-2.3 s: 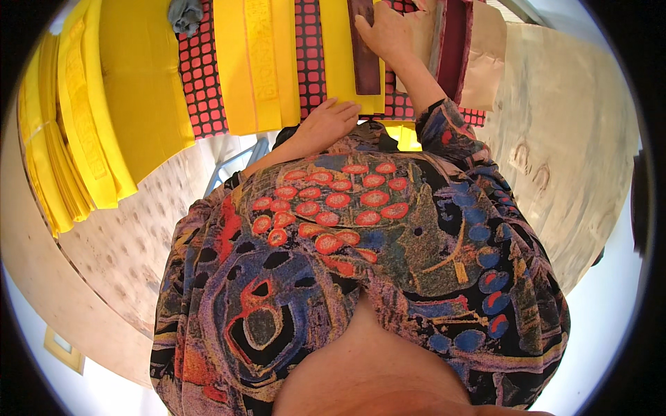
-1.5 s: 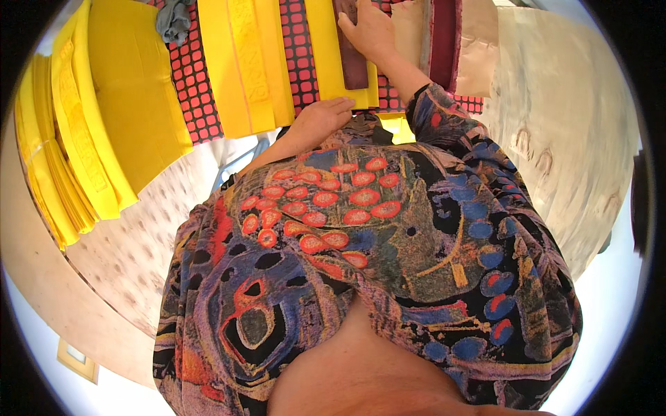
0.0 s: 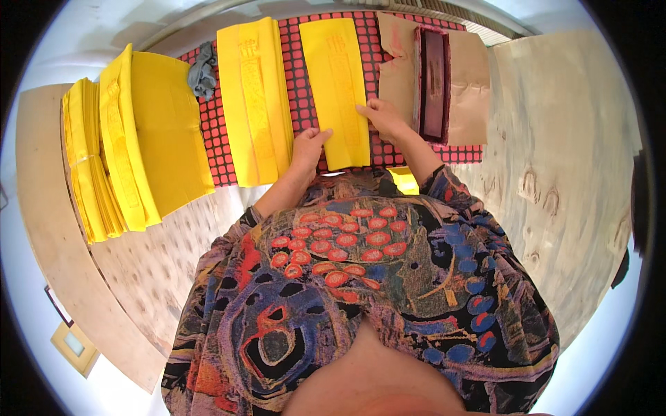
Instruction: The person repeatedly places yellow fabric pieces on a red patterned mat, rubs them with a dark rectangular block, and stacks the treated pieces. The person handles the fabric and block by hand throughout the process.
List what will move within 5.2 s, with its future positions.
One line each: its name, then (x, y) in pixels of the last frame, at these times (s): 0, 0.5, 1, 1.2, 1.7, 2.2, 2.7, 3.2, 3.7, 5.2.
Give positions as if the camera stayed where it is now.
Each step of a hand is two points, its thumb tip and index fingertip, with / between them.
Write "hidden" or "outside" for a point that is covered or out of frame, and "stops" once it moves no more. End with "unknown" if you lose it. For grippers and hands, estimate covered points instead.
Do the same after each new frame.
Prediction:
stamped yellow fabric piece: (336, 92) (351, 98) (291, 94) (290, 92) (298, 87) (294, 87) (294, 87) (294, 87) (294, 87) hidden
thin bunch of stamped yellow fabric pieces: (125, 146) (125, 146) (125, 146) (125, 146) (125, 146) (125, 146) (125, 146) (125, 146) (146, 133) (318, 72)
left hand: (329, 131)/(328, 131) (341, 131)/(344, 123) (283, 139)/(286, 127) (282, 135)/(284, 124) (282, 130)/(282, 125) (273, 139)/(268, 133) (209, 211)/(215, 207) (134, 197)/(127, 192) (150, 171)/(151, 173) (303, 135)/(304, 122)
right hand: (358, 107)/(361, 113) (368, 64)/(353, 68) (305, 45)/(298, 45) (303, 42)/(298, 44) (320, 41)/(317, 44) (324, 50)/(329, 48) (320, 51)/(328, 43) (297, 81)/(300, 71) (314, 85)/(317, 77) (343, 35)/(333, 37)

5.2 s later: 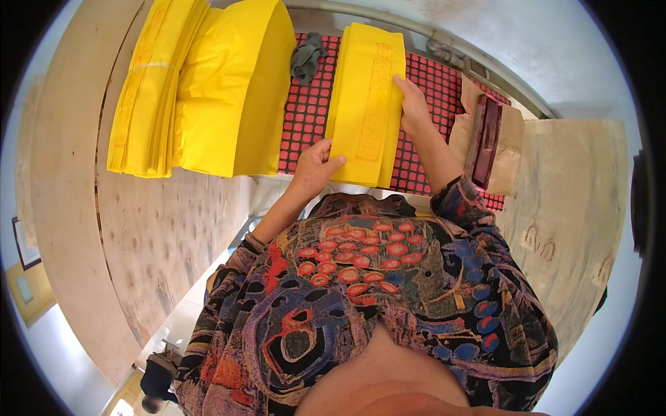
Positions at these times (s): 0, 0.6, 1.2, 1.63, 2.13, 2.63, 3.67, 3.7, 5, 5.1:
stack of yellow fabric pieces: hidden hidden hidden hidden (360, 114) (365, 114) (351, 141) (351, 140) (346, 112) (346, 111)
thin bunch of stamped yellow fabric pieces: (369, 104) (365, 102) (365, 120) (364, 119) (362, 108) (367, 109) (351, 138) (351, 138) (346, 109) (346, 108)
left hand: (344, 157)/(346, 146) (342, 159)/(342, 149) (309, 153)/(311, 152) (320, 130)/(318, 124) (335, 77)/(335, 75) (347, 53)/(350, 59) (323, 100)/(333, 98) (322, 99)/(334, 98) (322, 103)/(318, 110) (322, 103)/(318, 110)
right hand: (396, 77)/(386, 76) (391, 78)/(384, 79) (395, 78)/(389, 79) (395, 78)/(397, 79) (410, 61)/(386, 68) (411, 42)/(382, 47) (398, 96)/(364, 92) (400, 95)/(367, 92) (377, 89)/(371, 97) (368, 92)/(368, 98)

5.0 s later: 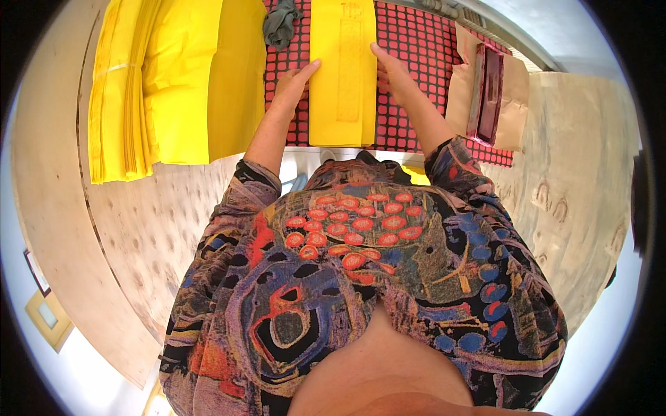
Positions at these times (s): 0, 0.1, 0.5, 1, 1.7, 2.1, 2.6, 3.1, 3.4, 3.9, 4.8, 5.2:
stack of yellow fabric pieces: (342, 71) (342, 70) (341, 71) (341, 71) (342, 72) (340, 70) (339, 72) (340, 75) (350, 50) (375, 16) (359, 60) (358, 72)
thin bunch of stamped yellow fabric pieces: (342, 68) (342, 67) (341, 68) (342, 68) (341, 69) (340, 67) (339, 69) (340, 72) (348, 47) (362, 53) (358, 58) (358, 69)
left hand: (316, 64)/(314, 71) (316, 64)/(313, 72) (301, 54)/(306, 73) (304, 55)/(311, 72) (327, 48)/(326, 60) (330, 50)/(326, 59) (324, 56)/(329, 60) (325, 62)/(328, 65) (340, 41)/(332, 20) (346, 48)/(339, 19) (343, 34)/(342, 28) (345, 61)/(339, 60)
right hand: (373, 46)/(368, 55) (363, 49)/(365, 56) (352, 57)/(367, 57) (358, 58)/(368, 60) (356, 58)/(366, 60) (354, 57)/(365, 59) (359, 52)/(371, 59) (361, 47)/(354, 57) (378, 30)/(370, 14) (395, 42)/(391, 13) (383, 26)/(374, 24) (378, 52)/(370, 59)

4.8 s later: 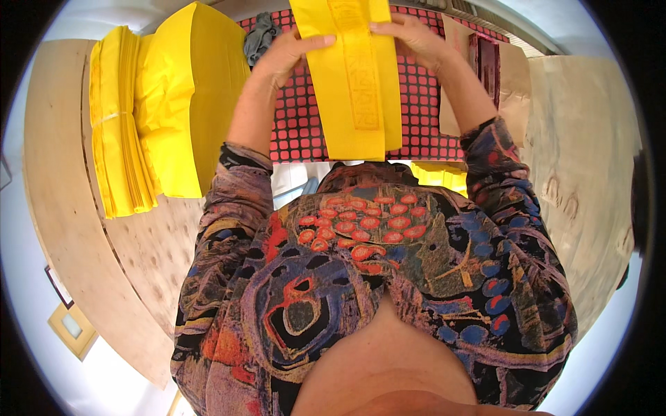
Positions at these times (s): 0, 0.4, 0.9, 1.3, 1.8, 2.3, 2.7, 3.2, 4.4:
stack of yellow fabric pieces: (352, 64) (353, 75) (354, 77) (353, 75) (351, 76) (352, 86) (354, 98) stops
thin bunch of stamped yellow fabric pieces: (350, 62) (353, 71) (353, 74) (353, 72) (350, 73) (351, 84) (353, 95) stops
left hand: (332, 41)/(331, 34) (339, 66)/(333, 65) (348, 71)/(335, 65) (330, 32)/(326, 37) (305, 6)/(314, 10) (301, 11)/(317, 14) (302, 72)/(325, 60) (308, 82)/(331, 68) (362, 153)/(354, 108)
right hand: (370, 27)/(362, 25) (370, 53)/(364, 60) (373, 57)/(373, 62) (378, 16)/(364, 25) outside/(357, 7) outside/(344, 6) (396, 39)/(370, 42) (388, 43)/(357, 46) (411, 105)/(396, 105)

